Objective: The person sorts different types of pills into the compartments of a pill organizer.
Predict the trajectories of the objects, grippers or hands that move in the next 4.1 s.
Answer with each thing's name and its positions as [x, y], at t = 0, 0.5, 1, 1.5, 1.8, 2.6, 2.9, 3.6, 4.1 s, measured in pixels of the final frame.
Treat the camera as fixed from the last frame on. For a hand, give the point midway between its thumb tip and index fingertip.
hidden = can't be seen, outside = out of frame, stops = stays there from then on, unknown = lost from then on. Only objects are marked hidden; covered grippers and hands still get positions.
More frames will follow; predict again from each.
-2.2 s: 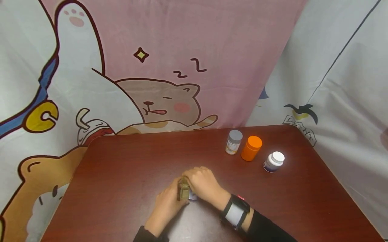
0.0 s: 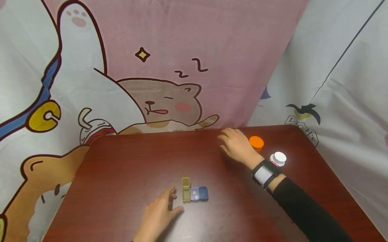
gray pill bottle: [234, 144] [234, 144] [233, 145] [233, 146] [230, 150] [224, 182] [216, 202] [202, 228] [201, 228]
gray bottle cap with orange inner rim: hidden hidden [233, 137] [233, 138] [232, 142] [226, 175] [218, 196] [204, 226] [204, 226]
left hand: [177, 199] [178, 200] [177, 200] [178, 201] [179, 201] [184, 205] [188, 209] [200, 223] [203, 224]
right hand: [219, 142] [226, 138] [229, 138] [229, 140] [227, 144] [219, 176] [210, 198] [194, 232] [194, 232]

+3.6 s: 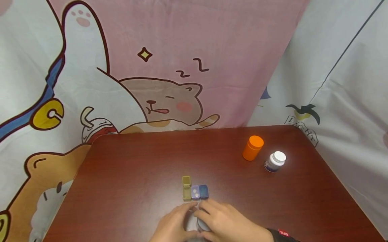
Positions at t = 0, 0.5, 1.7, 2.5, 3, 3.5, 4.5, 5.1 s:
left hand: [200, 221] [204, 222] [209, 225] stops
right hand: [194, 229] [194, 229] [202, 222] [201, 223] [201, 224] [201, 226] [203, 221] [205, 223]

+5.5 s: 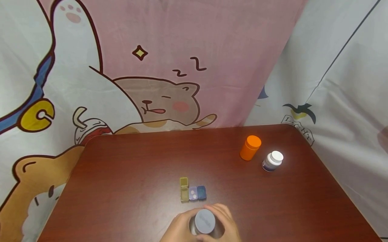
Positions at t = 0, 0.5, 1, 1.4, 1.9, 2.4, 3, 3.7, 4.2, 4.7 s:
right hand: [200, 225] [199, 228] [200, 229] [202, 224] [210, 226] [210, 231] [199, 225] [201, 226] stops

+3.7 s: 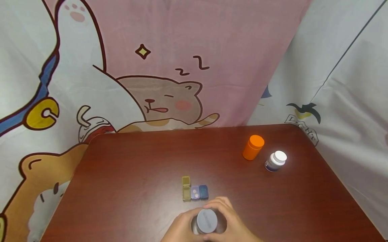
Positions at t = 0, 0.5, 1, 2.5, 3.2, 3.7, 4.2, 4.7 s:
gray bottle cap with orange inner rim: [207, 220] [207, 222] [208, 222] [207, 221] [208, 221] [208, 222] [208, 221] [224, 213]
right hand: [203, 225] [204, 227] [204, 226] [211, 228] [201, 225] [198, 227] [199, 227] [216, 218]

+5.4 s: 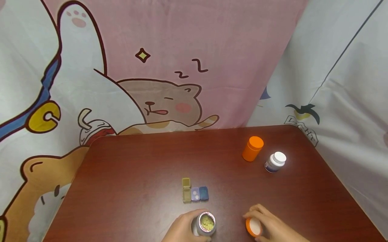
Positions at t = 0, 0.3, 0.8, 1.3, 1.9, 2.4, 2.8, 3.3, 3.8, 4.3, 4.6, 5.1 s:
three-compartment pill organizer: [195, 194] [195, 194] [195, 194] [195, 194] [195, 194] [195, 194] [195, 193] [190, 193] [187, 192] [185, 191] stops
gray pill bottle: [206, 224] [206, 224] [205, 224] [206, 224] [206, 224] [206, 224] [207, 211] [206, 193] [201, 190] [198, 191] [196, 192] [195, 191]
left hand: [210, 230] [210, 231] [211, 231] [195, 217] [185, 190] [186, 195] stops
right hand: [248, 232] [252, 232] [254, 231] [244, 231] [209, 229] [204, 229] [205, 216] [201, 195] [197, 192] [196, 194] stops

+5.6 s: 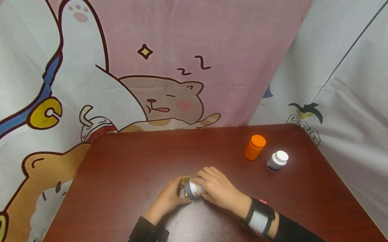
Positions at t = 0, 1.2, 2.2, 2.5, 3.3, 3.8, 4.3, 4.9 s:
three-compartment pill organizer: [186, 188] [188, 190] [189, 190] [191, 190] [194, 190] stops
gray pill bottle: [195, 190] [202, 190] [205, 194] [207, 196] [208, 204] [210, 212] [206, 219] [207, 218]
right hand: [194, 190] [200, 191] [203, 198] [204, 199] [204, 205] [205, 215] [204, 222] [204, 222]

